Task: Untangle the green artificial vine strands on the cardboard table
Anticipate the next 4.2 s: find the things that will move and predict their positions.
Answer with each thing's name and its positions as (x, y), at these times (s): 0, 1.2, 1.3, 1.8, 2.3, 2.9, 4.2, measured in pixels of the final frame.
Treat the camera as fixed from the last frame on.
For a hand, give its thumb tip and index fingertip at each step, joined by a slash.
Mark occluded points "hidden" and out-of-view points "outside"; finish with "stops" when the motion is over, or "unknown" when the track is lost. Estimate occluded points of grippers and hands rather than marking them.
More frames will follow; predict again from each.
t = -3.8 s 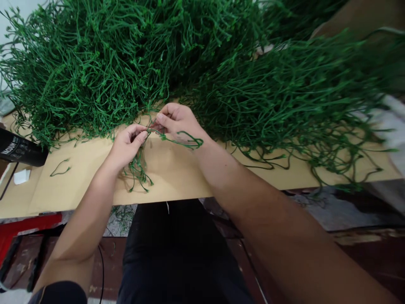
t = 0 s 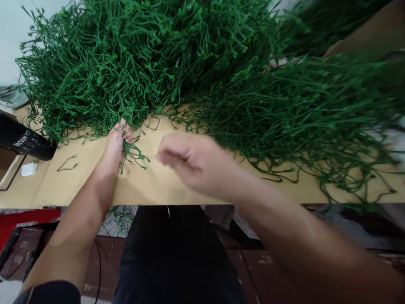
small bunch of green vine strands: hidden (145, 162) (146, 163) (135, 157) (131, 153) (141, 153) (126, 143)
green vine strand: hidden (151, 140) (153, 140) (159, 140) hidden hidden hidden
right hand: (163, 146)/(176, 159) (157, 146)/(165, 152) (161, 147)/(168, 152) (175, 132)/(183, 143) (155, 123)/(160, 127) (146, 131)/(145, 137) (130, 159)/(140, 171)

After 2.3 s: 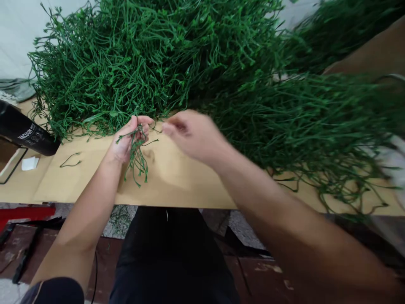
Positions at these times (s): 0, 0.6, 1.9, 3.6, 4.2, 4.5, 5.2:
small bunch of green vine strands: (137, 152) (147, 153) (132, 142) (138, 155) (137, 157) (132, 159) (137, 160)
left hand: (136, 112)/(148, 123) (146, 118)/(149, 125) (128, 122)/(130, 128) (141, 127)/(135, 132) (139, 121)/(138, 128) (136, 123)/(134, 129) (139, 120)/(137, 130)
right hand: (165, 124)/(168, 129) (154, 131)/(152, 137) (141, 157)/(150, 169) (243, 83)/(254, 69) (144, 153)/(151, 155) (143, 156)/(151, 161) (147, 155)/(156, 161)

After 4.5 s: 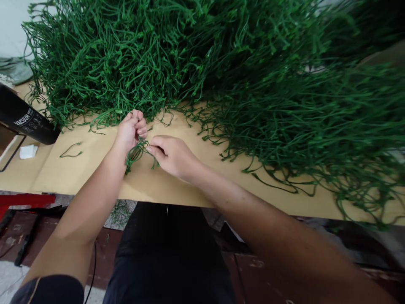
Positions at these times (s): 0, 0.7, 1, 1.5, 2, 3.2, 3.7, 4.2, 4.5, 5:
small bunch of green vine strands: (137, 152) (142, 153) (141, 153) (143, 154) (144, 154) (140, 152) (143, 154) (148, 154) (141, 156) (134, 156)
green vine strand: hidden hidden hidden hidden hidden hidden hidden hidden (159, 162) (177, 155)
left hand: (142, 112)/(140, 119) (145, 109)/(144, 120) (147, 105)/(147, 118) (150, 109)/(149, 121) (149, 114)/(148, 121) (144, 107)/(145, 118) (142, 106)/(145, 116) (145, 108)/(146, 118) (149, 116)/(149, 123) (135, 109)/(136, 119)
right hand: (148, 148)/(158, 155) (153, 148)/(163, 155) (152, 150)/(162, 157) (152, 146)/(157, 153) (161, 133)/(162, 141) unknown

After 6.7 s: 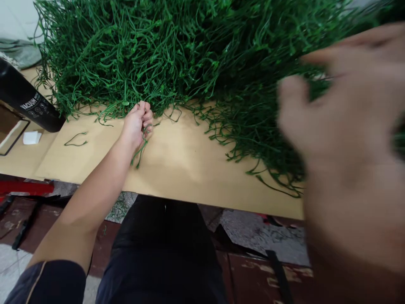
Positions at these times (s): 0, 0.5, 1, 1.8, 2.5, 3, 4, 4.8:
small bunch of green vine strands: (140, 148) (142, 143) (46, 111) hidden hidden hidden hidden hidden
small bunch of green vine strands: hidden hidden hidden hidden hidden hidden (175, 148) (166, 149)
left hand: (146, 97)/(148, 109) (139, 89)/(141, 102) (74, 93)/(80, 107) (94, 201)/(95, 201) (126, 19)/(117, 1) (86, 32)/(84, 24) (173, 157)/(180, 156) (190, 131)/(180, 139)

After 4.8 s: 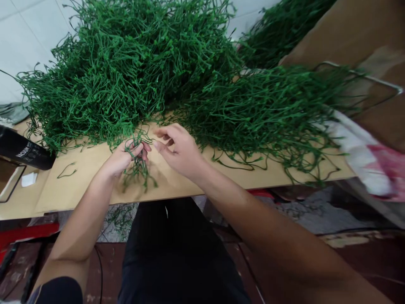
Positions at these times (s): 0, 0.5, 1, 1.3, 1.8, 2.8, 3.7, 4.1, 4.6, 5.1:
small bunch of green vine strands: (137, 162) (132, 161) (132, 164) (130, 163) (131, 162) (130, 164) (130, 167) (130, 166) (132, 166) (134, 166)
left hand: (149, 145)/(148, 152) (146, 144)/(137, 154) (142, 138)/(136, 148) (140, 138)/(134, 150) (143, 138)/(137, 152) (138, 138)/(137, 150) (147, 145)/(142, 151) (134, 141)/(138, 147) (136, 140)/(140, 148) (138, 142)/(136, 151)
right hand: (155, 144)/(153, 137) (155, 141)/(154, 150) (167, 127)/(170, 146) (221, 84)/(217, 101) (142, 142)/(145, 145) (231, 86)/(243, 72) (141, 136)/(147, 148) (202, 104)/(203, 119) (139, 148)/(144, 149) (135, 142)/(141, 152)

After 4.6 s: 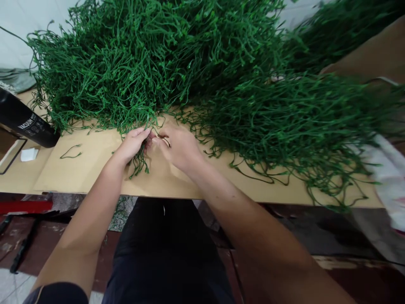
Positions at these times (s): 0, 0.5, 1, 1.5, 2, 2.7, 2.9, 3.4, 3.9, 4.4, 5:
small bunch of green vine strands: (141, 156) (144, 157) (149, 161) (142, 152) (140, 149) (132, 146) (137, 143) (143, 144) (140, 148) (146, 144) (145, 149)
green vine strand: hidden hidden hidden hidden hidden (166, 146) (179, 132) (179, 132) (179, 132) (179, 132) hidden
left hand: (150, 129)/(154, 138) (151, 131)/(149, 141) (155, 132)/(150, 142) (145, 122)/(154, 129) (139, 118)/(147, 125) (120, 119)/(125, 123) (126, 118)/(136, 119) (135, 119)/(148, 120) (132, 120)/(138, 126) (134, 120)/(147, 121) (141, 122)/(146, 127)
right hand: (153, 138)/(158, 141) (155, 131)/(158, 142) (163, 138)/(172, 151) (217, 114)/(219, 115) (144, 145)/(150, 149) (175, 138)/(175, 147) (195, 126)/(198, 125) (149, 144)/(153, 150) (148, 164)/(155, 169) (196, 122)/(199, 120) (151, 142)/(154, 148)

